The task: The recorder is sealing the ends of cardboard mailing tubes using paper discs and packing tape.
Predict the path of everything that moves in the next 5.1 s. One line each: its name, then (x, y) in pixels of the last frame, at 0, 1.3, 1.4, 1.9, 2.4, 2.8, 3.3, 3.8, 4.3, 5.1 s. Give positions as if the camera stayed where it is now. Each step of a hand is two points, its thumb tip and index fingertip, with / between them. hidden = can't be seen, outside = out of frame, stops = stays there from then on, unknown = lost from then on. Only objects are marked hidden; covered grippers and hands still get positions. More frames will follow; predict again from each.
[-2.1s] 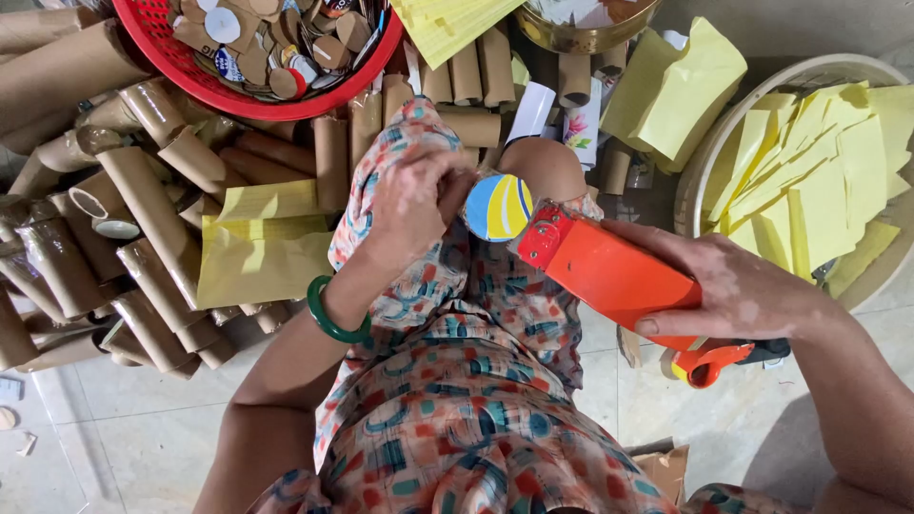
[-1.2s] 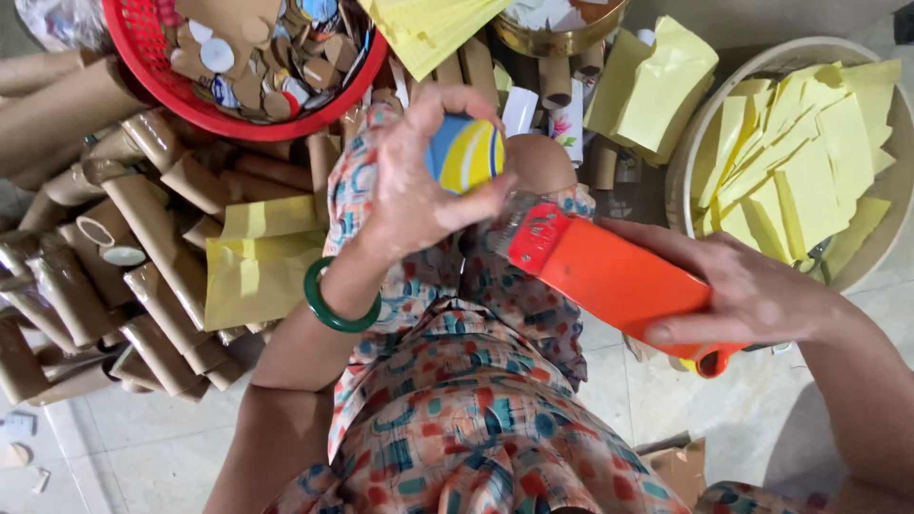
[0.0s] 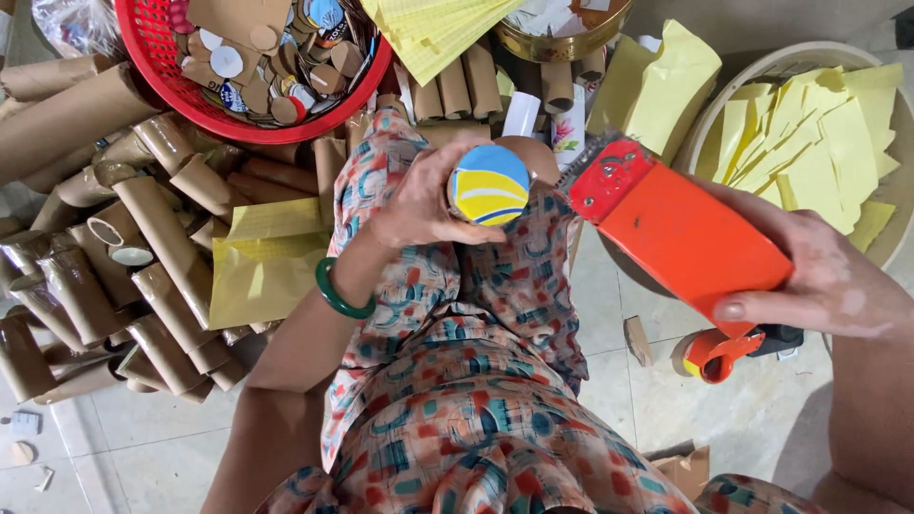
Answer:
orange tape dispenser with clear tape roll: (678, 236) (612, 243) (611, 240) (667, 168) (582, 97) (467, 125) (458, 119) stops
cardboard mailing tube with barcode label: (486, 193) (486, 179) (482, 179) (469, 175) (432, 148) (357, 141) (395, 124) (455, 102) (471, 130) (451, 232)
left hand: (499, 244)/(495, 145) (451, 141)/(468, 134) (436, 123)/(431, 58) (511, 140)/(504, 131) (467, 63)/(459, 58) (340, 52)/(327, 35) (344, 15)/(337, 10) (478, 81)/(430, 50) (393, 79)/(430, 81) (410, 124)/(406, 125)
right hand: (715, 309)/(697, 192) (635, 302)/(598, 190) (630, 298)/(598, 198) (611, 282)/(591, 171) (573, 145)/(593, 57) (446, 179)/(443, 109) (469, 175)/(451, 139) (459, 171)/(467, 141) (488, 180)/(486, 98) (442, 254)/(444, 204)

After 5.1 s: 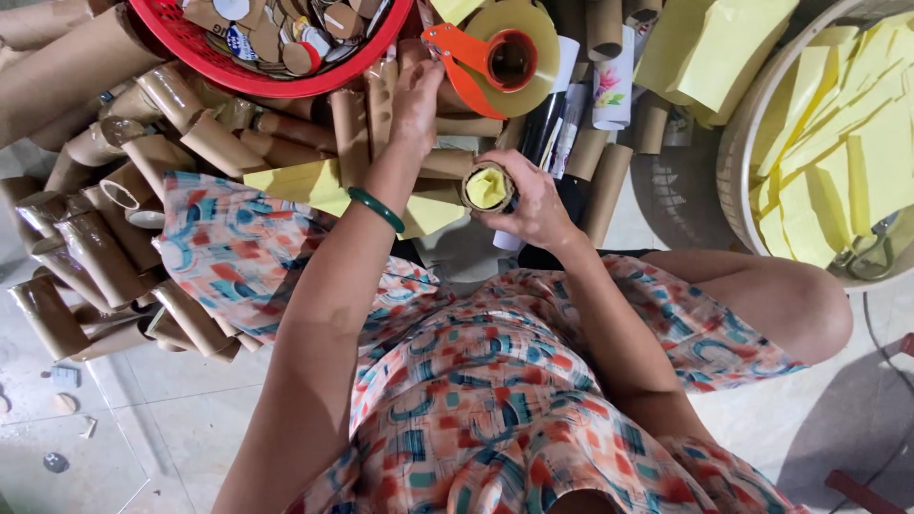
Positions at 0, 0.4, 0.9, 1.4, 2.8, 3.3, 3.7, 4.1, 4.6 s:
orange tape dispenser with clear tape roll: (500, 60) (500, 60) (500, 60) (500, 60) (500, 60) (504, 59) (511, 65) (554, 88) (578, 116)
cardboard mailing tube with barcode label: (487, 190) (473, 165) (459, 168) (466, 143) (468, 149) (465, 160) (471, 179) stops
brown cardboard disc with white patch: hidden hidden hidden (442, 27) (468, 142) (467, 155) (472, 174) stops
left hand: (442, 66)/(436, 66) (358, 24)/(357, 19) (361, 33)/(362, 30) (426, 13)/(425, 0) (475, 175)/(465, 157) (475, 186)/(465, 160) (486, 206)/(480, 153) (484, 212)/(484, 155) (482, 213)/(476, 150)
right hand: (479, 215)/(483, 160) (453, 191)/(465, 123) (441, 186)/(440, 132) (455, 169)/(462, 108) (471, 185)/(471, 109) (463, 107)/(493, 31) (514, 52)/(519, 15) (575, 100)/(573, 40) (607, 140)/(604, 78)

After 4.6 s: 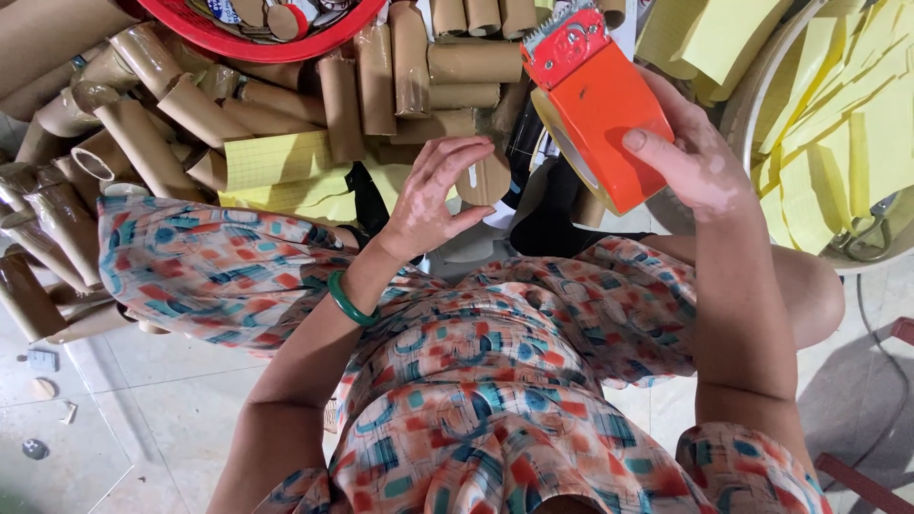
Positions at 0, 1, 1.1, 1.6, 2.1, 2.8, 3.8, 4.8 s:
orange tape dispenser with clear tape roll: (597, 114) (611, 183) (604, 200) (583, 214) (586, 202) (621, 175) (835, 203) (776, 246)
cardboard mailing tube with barcode label: (481, 180) (471, 177) (467, 180) (467, 180) (468, 195) (482, 161) (586, 174) (551, 177)
brown cardboard disc with white patch: (483, 177) (473, 174) (468, 177) (468, 177) hidden hidden (592, 170) (558, 161)
left hand: (492, 211)/(488, 148) (485, 216)/(476, 146) (488, 212)/(470, 140) (450, 156)/(467, 120) (500, 234)/(456, 149) (485, 182)/(489, 110) (599, 214)/(631, 107) (557, 257)/(641, 79)
right hand: (628, 143)/(626, 73) (649, 247)/(621, 136) (642, 257)/(623, 146) (620, 269)/(592, 160) (622, 258)/(600, 147) (642, 227)/(630, 120) (887, 292)/(878, 127) (837, 333)/(807, 169)

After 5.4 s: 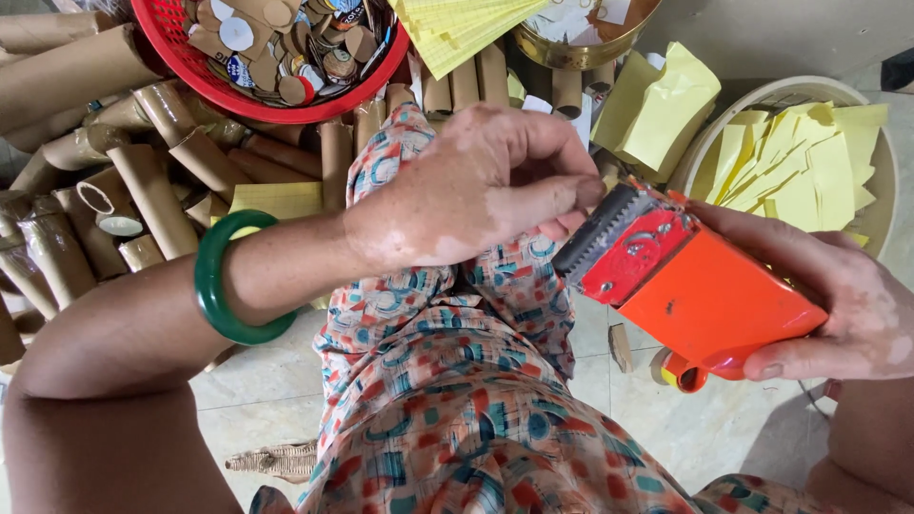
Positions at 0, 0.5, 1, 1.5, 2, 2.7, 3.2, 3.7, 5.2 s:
orange tape dispenser with clear tape roll: (693, 283) (690, 274) (619, 241) (663, 205) (707, 249) (739, 289) (632, 241) (632, 212) (695, 157)
cardboard mailing tube with barcode label: (498, 204) (498, 204) (495, 192) (506, 221) (491, 198) (491, 198) (491, 198) (475, 182) (539, 91)
brown cardboard disc with white patch: (505, 202) (505, 202) (498, 189) (507, 218) (496, 194) (496, 194) (496, 194) (477, 176) hidden
left hand: (584, 189)/(588, 198) (378, 143)/(386, 154) (509, 217)/(483, 142) (513, 268)/(549, 177) (426, 160)/(481, 133) (340, 96)/(348, 106) (470, 171)/(458, 97) (523, 166)/(492, 140) (541, 130)/(511, 11)
right hand: (745, 370)/(701, 219) (728, 310)/(679, 215) (618, 278)/(611, 194) (692, 263)/(648, 244) (766, 313)/(711, 180) (802, 334)/(725, 225) (646, 276)/(613, 188) (630, 297)/(609, 169) (706, 198)/(698, 127)

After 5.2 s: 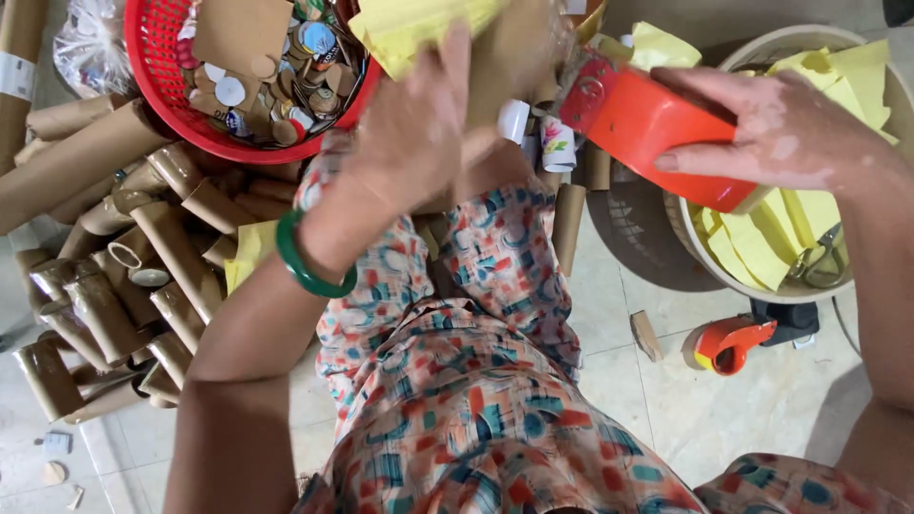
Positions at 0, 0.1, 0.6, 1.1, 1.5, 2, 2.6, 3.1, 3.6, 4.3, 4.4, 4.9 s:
orange tape dispenser with clear tape roll: (660, 131) (656, 142) (570, 205) (577, 225) (578, 233) (568, 213) (600, 210) (571, 49) (454, 125) (433, 87) stops
cardboard mailing tube with barcode label: (493, 93) (435, 213) (427, 247) (432, 257) (437, 259) (435, 250) (435, 231) (380, 165) (366, 137) (420, 197) (426, 192) (381, 65)
left hand: (501, 130)/(449, 25) (501, 188)/(456, 114) (472, 120)/(488, 115) (498, 130)/(503, 141) (479, 131)/(473, 141) (494, 244)/(474, 138) (483, 191)/(462, 122) (395, 84)/(403, 9) (376, 109)/(356, 62) (434, 143)/(446, 125) (450, 145)/(459, 123) (461, 113)/(454, 105)
right hand: (677, 170)/(659, 102) (671, 173)/(664, 92) (597, 249)/(580, 164) (603, 261)/(599, 187) (600, 264)/(602, 197) (584, 245)/(586, 179) (605, 239)/(607, 169) (542, 97)/(567, 18) (420, 175)/(429, 110) (454, 54)/outside (488, 51)/(468, 5) (573, 93)/(540, 81)

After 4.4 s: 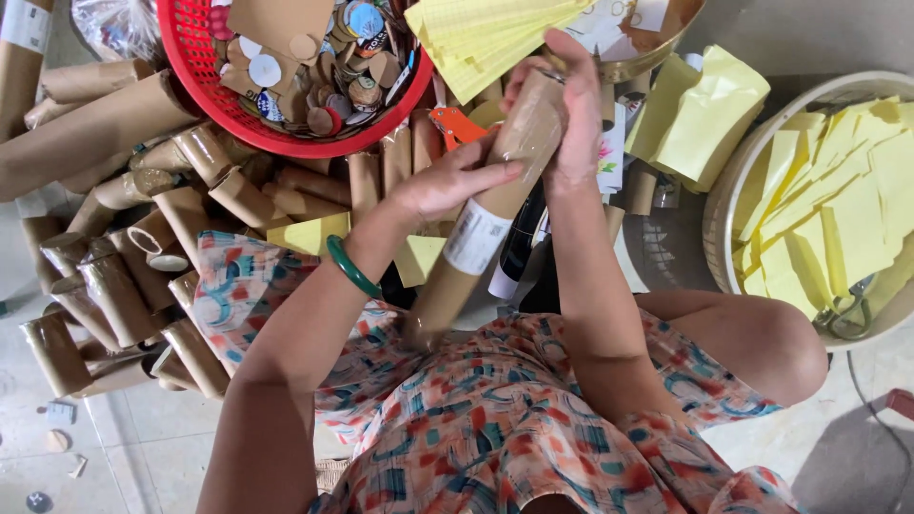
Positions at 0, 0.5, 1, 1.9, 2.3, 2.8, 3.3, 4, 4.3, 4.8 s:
cardboard mailing tube with barcode label: (486, 211) (448, 75) (531, 60) hidden hidden hidden hidden hidden hidden hidden
plain long cardboard tube: (601, 101) (601, 101) (601, 101) (601, 101) (594, 79) (577, 92) (630, 61) (492, 58) (507, 100) (556, 129)
left hand: (518, 169)/(523, 142) (527, 132)/(517, 121) (484, 83)/(490, 66) (462, 100)/(462, 86) (431, 76)/(435, 69) (446, 92)/(451, 91) (512, 150)/(547, 113) (409, 84)/(385, 76) (418, 137)/(409, 139) (475, 205)/(461, 194)
right hand: (576, 81)/(555, 29) (642, 119)/(607, 101) (590, 115)/(569, 109) (577, 131)/(572, 122) (576, 117)/(576, 110) (561, 151)/(554, 147) (566, 147)/(542, 135) (555, 169)/(551, 167) (534, 189)/(538, 182) (532, 183)/(543, 170)

